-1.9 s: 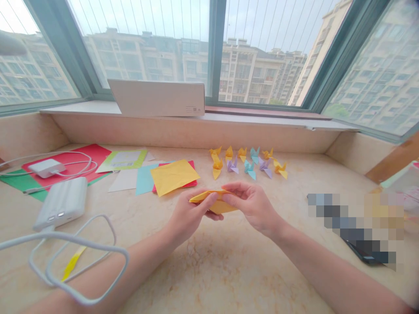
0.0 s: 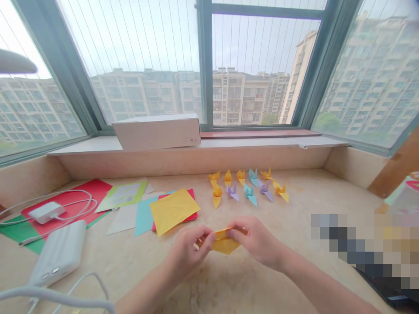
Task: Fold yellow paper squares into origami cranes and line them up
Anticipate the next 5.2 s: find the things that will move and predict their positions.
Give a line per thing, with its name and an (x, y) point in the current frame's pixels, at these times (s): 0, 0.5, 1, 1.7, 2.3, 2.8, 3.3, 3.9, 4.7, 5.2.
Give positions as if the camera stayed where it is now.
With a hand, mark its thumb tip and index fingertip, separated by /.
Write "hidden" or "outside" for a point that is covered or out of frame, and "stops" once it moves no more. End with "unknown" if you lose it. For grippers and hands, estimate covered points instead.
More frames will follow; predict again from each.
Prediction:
partly folded yellow origami paper: (224, 241) (222, 225) (214, 226) (218, 225) (216, 224) (219, 227) (220, 231) stops
left hand: (215, 235)/(216, 245) (211, 225)/(211, 224) (215, 225)/(227, 231) (216, 232)/(214, 209) (221, 235)/(226, 225) (224, 235)/(226, 227) (225, 235)/(229, 232) (223, 233)/(227, 230) (222, 232)/(227, 233) (220, 230)/(225, 231)
right hand: (227, 233)/(225, 241) (232, 225)/(227, 228) (230, 237)/(218, 233) (231, 235)/(225, 237) (226, 234)/(226, 232) (225, 231)/(226, 221) (223, 235)/(226, 228) (229, 232)/(225, 232) (226, 239)/(224, 240) (226, 239)/(218, 240)

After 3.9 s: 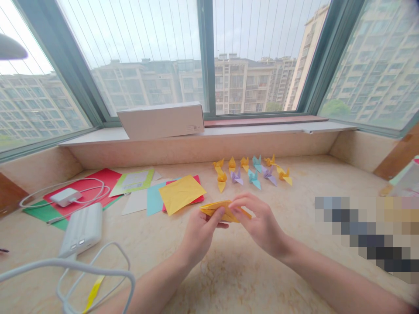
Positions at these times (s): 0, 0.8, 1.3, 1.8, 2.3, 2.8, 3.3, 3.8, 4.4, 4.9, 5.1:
left hand: (229, 208)/(232, 208) (228, 208)/(232, 210) (226, 206)/(230, 208) (226, 206)/(230, 209) (230, 211)/(230, 207) (229, 208)/(228, 211) (233, 217)/(235, 207) (222, 204)/(231, 205) (226, 213)/(233, 205) (231, 216)/(235, 207) (227, 213)/(233, 206)
right hand: (234, 208)/(230, 209) (231, 215)/(229, 215) (231, 214)/(223, 215) (230, 209)/(232, 204) (229, 211)/(228, 205) (230, 213)/(227, 214) (236, 214)/(227, 211) (232, 220)/(222, 218) (234, 215)/(229, 216) (235, 212)/(231, 208) (234, 212)/(230, 208)

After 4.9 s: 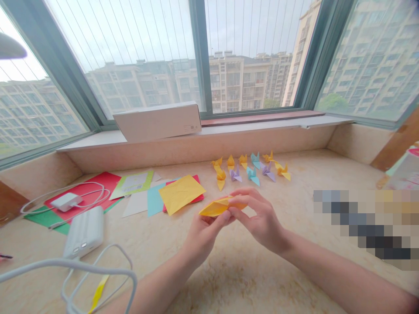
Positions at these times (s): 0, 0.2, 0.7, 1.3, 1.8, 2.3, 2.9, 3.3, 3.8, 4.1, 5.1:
left hand: (229, 213)/(233, 204) (226, 211)/(231, 203) (226, 212)/(231, 201) (225, 211)/(231, 202) (228, 211)/(233, 205) (230, 212)/(233, 202) (229, 209)/(226, 193) (224, 205)/(227, 202) (225, 207)/(212, 211) (222, 206)/(222, 209) (225, 210)/(219, 203)
right hand: (233, 209)/(229, 205) (233, 209)/(228, 205) (231, 211)/(230, 213) (230, 210)/(230, 212) (233, 208)/(233, 200) (232, 209)/(230, 209) (233, 209)/(222, 203) (231, 208)/(225, 204) (231, 211)/(228, 214) (232, 207)/(230, 209) (227, 208)/(230, 206)

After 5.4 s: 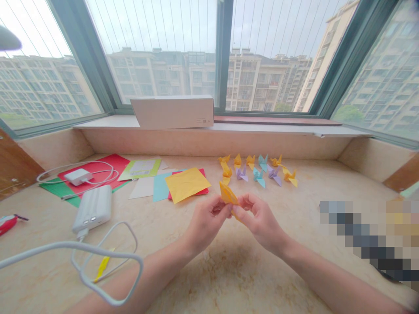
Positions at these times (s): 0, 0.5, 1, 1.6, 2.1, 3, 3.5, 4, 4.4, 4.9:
partly folded yellow origami paper: (230, 197) (230, 202) (228, 196) (228, 200) (230, 208) (223, 202) (223, 201) (227, 202) (232, 209) (231, 206)
left hand: (235, 207)/(235, 207) (230, 208)/(237, 220) (232, 203)/(235, 208) (234, 205)/(237, 206) (236, 208)/(242, 212) (228, 201)/(234, 201) (228, 199)/(232, 200) (235, 202)/(234, 206) (238, 206)/(237, 209) (237, 203)/(239, 205)
right hand: (233, 207)/(235, 209) (236, 212)/(230, 211) (238, 210)/(229, 206) (238, 208)/(235, 206) (240, 205)/(238, 204) (239, 201)/(240, 202) (241, 199)/(241, 197) (235, 201)/(233, 208) (233, 204)/(231, 200) (233, 203)/(232, 195)

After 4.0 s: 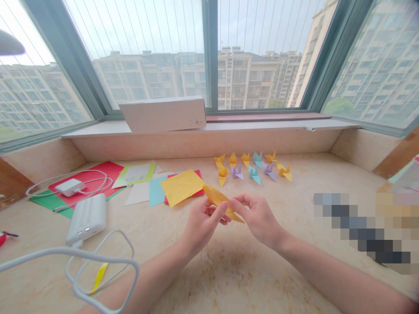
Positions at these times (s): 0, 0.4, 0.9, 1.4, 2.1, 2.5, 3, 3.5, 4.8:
partly folded yellow origami paper: (222, 202) (227, 209) (226, 206) (228, 204) (226, 206) (229, 204) (231, 205) (228, 204) (230, 200)
left hand: (229, 202)/(229, 206) (232, 206)/(232, 208) (231, 202)/(234, 204) (229, 203)/(229, 201) (225, 199)/(229, 203) (230, 204)/(223, 195) (226, 204)/(230, 205) (227, 205)/(226, 196) (233, 209)/(233, 198)
right hand: (230, 200)/(228, 208) (228, 203)/(226, 199) (227, 202)/(226, 195) (230, 200)/(232, 190) (230, 201)/(229, 194) (231, 199)/(231, 194) (233, 201)/(234, 201) (231, 203)/(230, 197) (233, 195)/(231, 192)

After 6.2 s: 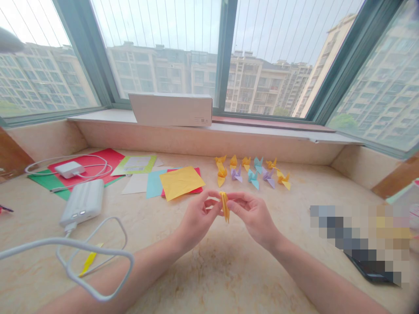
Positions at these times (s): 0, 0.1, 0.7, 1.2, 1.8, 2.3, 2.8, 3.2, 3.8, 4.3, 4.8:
partly folded yellow origami paper: (225, 205) (225, 205) (225, 202) (226, 204) (226, 207) (224, 207) (226, 206) (227, 211) (224, 205) (219, 190) (226, 196)
left hand: (226, 203)/(223, 202) (226, 203)/(225, 201) (225, 205)/(226, 201) (223, 203)/(222, 194) (227, 205)/(225, 205) (226, 202)/(224, 205) (224, 204)/(225, 207) (222, 211)/(227, 213) (221, 208)/(225, 211) (215, 194)/(215, 201) (227, 203)/(227, 207)
right hand: (227, 203)/(225, 198) (227, 203)/(225, 199) (227, 205)/(226, 203) (232, 200)/(229, 195) (228, 203)/(224, 201) (228, 203)/(226, 202) (231, 204)/(227, 206) (230, 207)/(226, 212) (229, 204)/(227, 210) (228, 206)/(230, 192) (230, 199)/(230, 196)

